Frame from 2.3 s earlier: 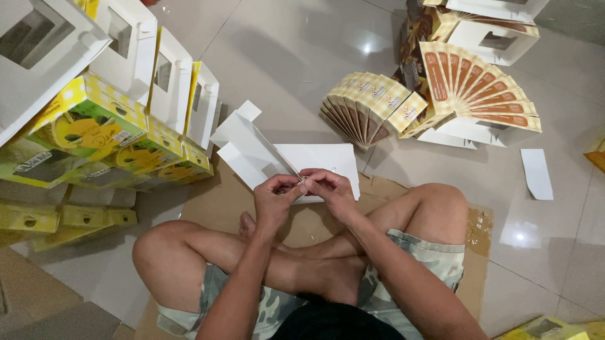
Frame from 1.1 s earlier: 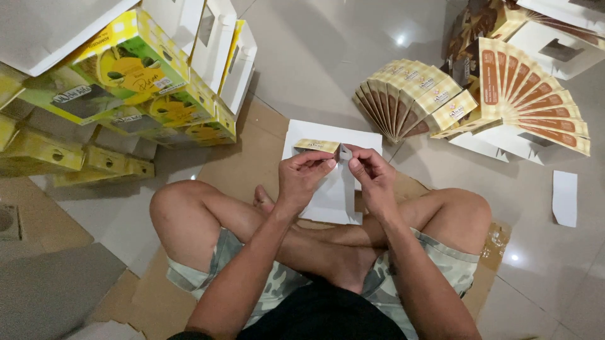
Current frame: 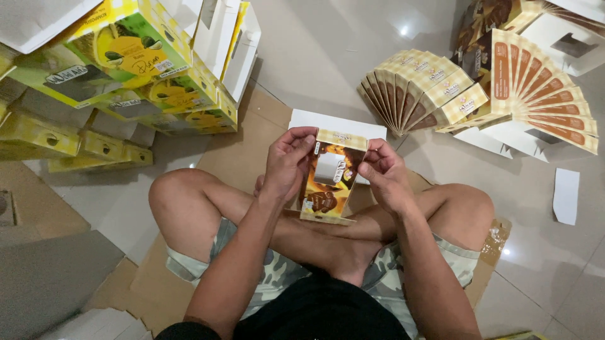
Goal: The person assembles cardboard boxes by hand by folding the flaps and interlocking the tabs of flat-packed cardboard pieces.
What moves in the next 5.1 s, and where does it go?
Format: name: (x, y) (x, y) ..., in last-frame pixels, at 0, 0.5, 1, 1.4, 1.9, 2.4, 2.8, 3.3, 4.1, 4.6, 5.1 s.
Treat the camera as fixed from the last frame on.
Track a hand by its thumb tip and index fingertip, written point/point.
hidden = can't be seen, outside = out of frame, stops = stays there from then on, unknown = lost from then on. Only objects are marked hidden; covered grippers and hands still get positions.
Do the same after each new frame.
brown and yellow windowed cardboard box: (333, 177) (371, 143) (310, 127) (321, 137) (332, 129) (346, 119) (325, 123) (302, 131) (334, 184) (329, 178) (330, 185)
left hand: (314, 137)/(314, 129) (357, 187)/(340, 127) (297, 157)/(337, 138) (323, 147)/(314, 164) (314, 154)/(309, 142) (334, 164)/(335, 157) (337, 171)/(335, 163) (342, 168)/(331, 157) (344, 162)/(344, 158) (340, 167)/(336, 163) (323, 155)/(322, 151)
right hand: (357, 163)/(359, 147) (419, 136)/(411, 143) (361, 170)/(349, 177) (323, 182)/(318, 199) (342, 161)/(342, 155) (351, 159)/(361, 156) (353, 160)/(349, 167) (349, 161)/(343, 165) (353, 163)/(362, 152) (349, 168)/(347, 169) (356, 165)/(346, 148)

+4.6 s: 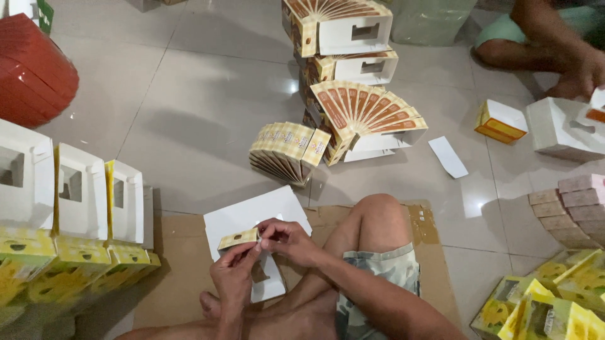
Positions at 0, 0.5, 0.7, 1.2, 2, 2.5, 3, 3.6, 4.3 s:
brown and yellow windowed cardboard box: (253, 261) (255, 267) (248, 265) (251, 270) (266, 284) (268, 286) (268, 288) (269, 289) (249, 281)
left hand: (259, 245)/(255, 243) (239, 244)/(237, 241) (232, 247)/(228, 241) (235, 247)/(234, 243) (243, 246)/(240, 240) (246, 249)/(242, 239) (245, 250)/(241, 241) (244, 257)/(247, 242) (229, 262)/(224, 244)
right hand: (262, 243)/(263, 245) (259, 241)/(250, 229) (260, 243)/(246, 225) (259, 256)/(245, 240) (263, 260)/(258, 249) (268, 249)/(262, 242) (267, 250)/(260, 244) (267, 252)/(258, 244) (249, 288)/(226, 257)

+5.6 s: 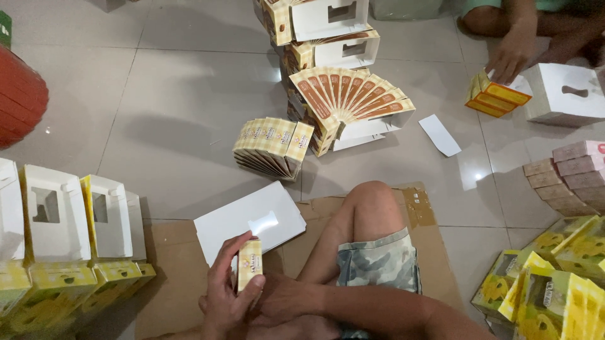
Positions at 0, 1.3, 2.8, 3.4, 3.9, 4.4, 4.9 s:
brown and yellow windowed cardboard box: (249, 268) (298, 235) (316, 152) (310, 137) hidden hidden hidden
fan-shaped bunch of nested brown boxes: (272, 147) (272, 147) (279, 145) (273, 140) (238, 158) (291, 89) (356, 78)
left hand: (260, 276)/(251, 234) (249, 248)/(241, 220) (293, 141)/(261, 117) (269, 127)/(236, 119) (228, 190)/(189, 192) (239, 177)/(196, 156) unknown
right hand: (242, 312)/(249, 308) (289, 263)/(270, 258) (287, 171)/(286, 169) (280, 172)/(283, 169) (241, 203)/(242, 180) (290, 112)/(288, 101) (366, 80)/(355, 93)

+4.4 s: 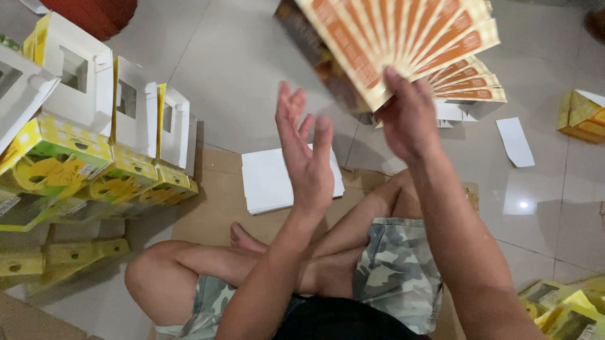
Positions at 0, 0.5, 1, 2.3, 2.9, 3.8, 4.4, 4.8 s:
fan-shaped bunch of nested brown boxes: (388, 42) (453, 52) (462, 56) stops
right hand: (385, 65)/(382, 54) (469, 53)/(450, 67) (476, 174)/(473, 179) (489, 181)/(485, 186) (502, 183)/(501, 187) (500, 174)/(499, 175) (499, 176)/(500, 182) (507, 177)/(507, 181)

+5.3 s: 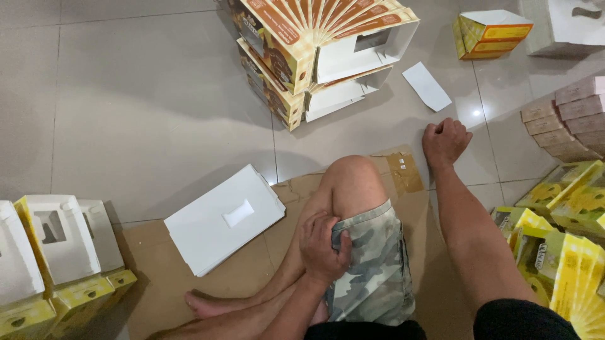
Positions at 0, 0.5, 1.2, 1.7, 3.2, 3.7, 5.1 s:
brown and yellow windowed cardboard box: (224, 219) (224, 219) (224, 219) (224, 219) (219, 213) (223, 235) (220, 234)
left hand: (345, 231)/(338, 221) (344, 230)/(339, 220) (345, 231)/(338, 222) (344, 229)/(338, 219) (222, 226)/(190, 221) (188, 242)/(183, 226) (244, 233)/(217, 216)
right hand: (437, 127)/(438, 133) (444, 118)/(443, 121) (458, 124)/(459, 124) (481, 128)/(487, 128) (225, 220)/(243, 201) (232, 204)/(215, 195) (260, 222)/(229, 204)

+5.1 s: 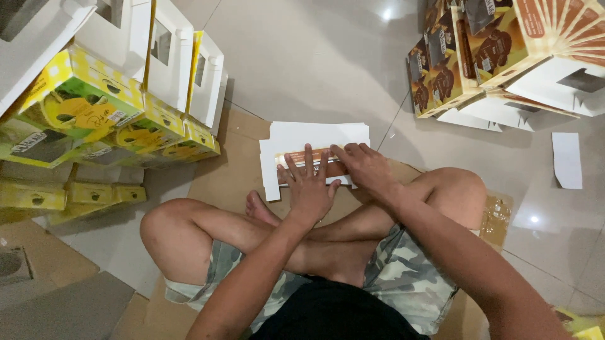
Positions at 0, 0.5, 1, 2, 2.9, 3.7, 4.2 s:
brown and yellow windowed cardboard box: (317, 168) (316, 106) (312, 125) (285, 106) (300, 178) (313, 169) (324, 190)
left hand: (339, 180)/(325, 153) (294, 156)/(297, 144) (290, 151)/(289, 145) (321, 160)/(313, 152) (311, 145)/(310, 141) (308, 145)/(304, 140) (311, 163)/(309, 154)
right hand: (346, 181)/(335, 149) (338, 143)/(337, 142) (312, 155)/(323, 142) (316, 157)/(320, 154) (319, 145)/(325, 133) (315, 150)/(312, 145) (562, 183)/(561, 181)

